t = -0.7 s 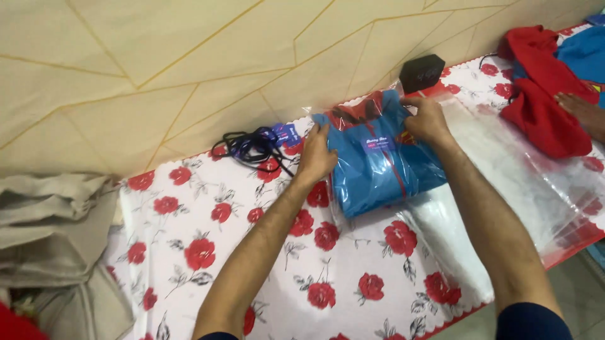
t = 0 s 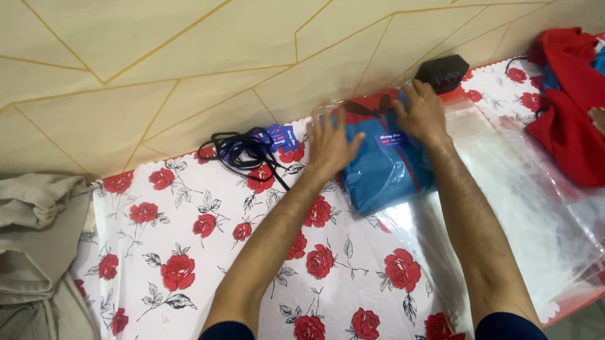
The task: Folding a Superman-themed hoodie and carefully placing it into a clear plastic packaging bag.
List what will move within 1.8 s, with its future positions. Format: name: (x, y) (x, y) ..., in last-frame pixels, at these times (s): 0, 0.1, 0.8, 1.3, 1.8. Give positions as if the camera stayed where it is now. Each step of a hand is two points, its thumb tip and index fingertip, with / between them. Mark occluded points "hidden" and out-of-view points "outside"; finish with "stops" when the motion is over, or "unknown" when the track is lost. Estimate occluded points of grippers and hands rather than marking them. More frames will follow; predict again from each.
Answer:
left hand: (364, 135)/(342, 109) (375, 136)/(351, 112) (376, 135)/(352, 115) (377, 151)/(358, 119) (397, 189)/(377, 151)
right hand: (397, 101)/(402, 84) (379, 108)/(393, 90) (375, 106)/(385, 95) (394, 100)/(401, 89) (385, 137)/(390, 122)

